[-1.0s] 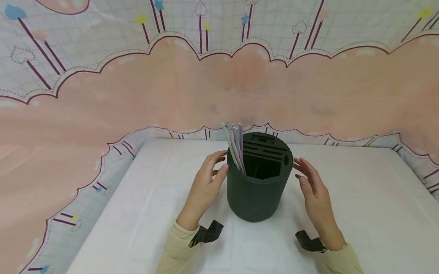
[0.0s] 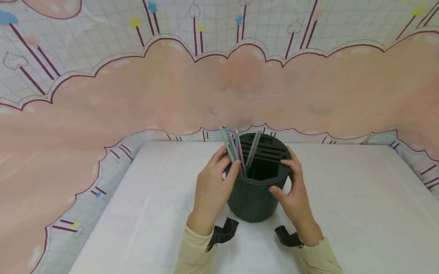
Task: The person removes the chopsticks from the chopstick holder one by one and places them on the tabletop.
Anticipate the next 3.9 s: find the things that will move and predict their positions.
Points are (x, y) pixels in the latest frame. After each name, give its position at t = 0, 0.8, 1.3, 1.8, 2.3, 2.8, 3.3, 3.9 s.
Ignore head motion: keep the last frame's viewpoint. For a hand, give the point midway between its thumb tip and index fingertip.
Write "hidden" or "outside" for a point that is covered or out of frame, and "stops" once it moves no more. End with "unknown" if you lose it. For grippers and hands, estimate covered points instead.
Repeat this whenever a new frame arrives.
pale green chopstick: (231, 155) (238, 159) (238, 162) (218, 160) (182, 159) (207, 164) (213, 175) (216, 189)
left hand: (233, 159) (238, 167) (238, 168) (226, 163) (189, 155) (203, 153) (211, 166) (211, 177)

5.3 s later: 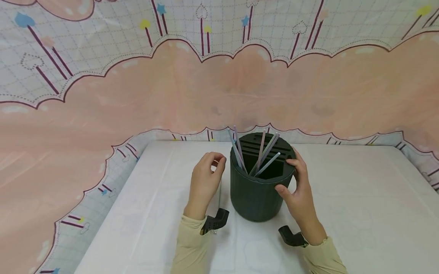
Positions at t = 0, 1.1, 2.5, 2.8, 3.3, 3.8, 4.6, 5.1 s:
light blue chopstick: (236, 151) (244, 157) (196, 152) (210, 170) (215, 181) (212, 192) (214, 197) (214, 197)
left hand: (220, 159) (244, 165) (195, 148) (207, 153) (213, 169) (211, 176) (211, 172) (215, 155)

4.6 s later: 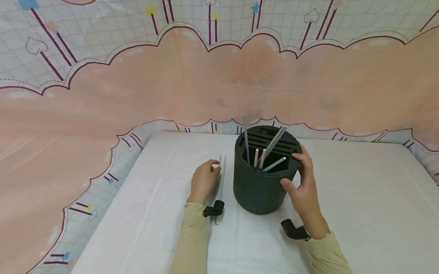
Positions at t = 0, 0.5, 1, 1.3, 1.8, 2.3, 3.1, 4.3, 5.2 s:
pink chopstick: (256, 161) (256, 161) (256, 161) (263, 160) (261, 160) (247, 153) (181, 161) (210, 169) (209, 184)
left hand: (215, 165) (219, 147) (245, 152) (257, 162) (256, 165) (242, 155) (176, 153) (208, 154) (209, 168)

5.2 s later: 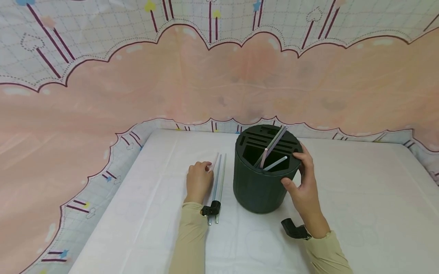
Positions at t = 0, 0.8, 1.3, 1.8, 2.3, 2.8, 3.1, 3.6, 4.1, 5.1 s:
pink chopstick: (263, 159) (263, 159) (263, 159) (263, 159) (264, 161) (254, 159) (249, 160) (203, 164) (184, 155) (198, 163)
left hand: (207, 167) (214, 158) (226, 149) (252, 159) (262, 170) (256, 165) (251, 161) (205, 153) (180, 143) (198, 147)

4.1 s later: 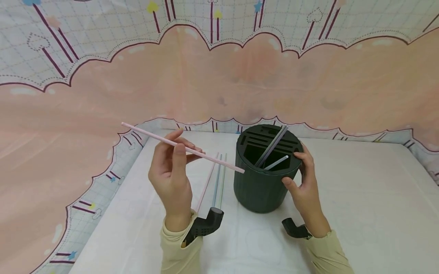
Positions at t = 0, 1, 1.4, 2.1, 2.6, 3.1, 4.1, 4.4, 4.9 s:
pink chopstick: (183, 148) (198, 161) (196, 168) (202, 181) (202, 184) stops
light blue chopstick: (276, 164) (276, 164) (276, 164) (276, 164) (276, 164) (276, 164) (276, 164) (277, 163) (253, 153)
left hand: (180, 138) (199, 146) (193, 153) (201, 165) (202, 170) (210, 157) (264, 160) (267, 166) (252, 160)

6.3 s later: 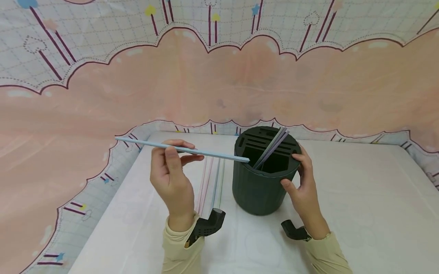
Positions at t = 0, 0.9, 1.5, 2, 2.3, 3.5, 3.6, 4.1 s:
light blue chopstick: (182, 149) (207, 162) (209, 173) (215, 179) (216, 185) (214, 193) stops
left hand: (174, 144) (205, 143) (208, 153) (212, 162) (212, 169) (219, 161) (220, 158) (227, 152)

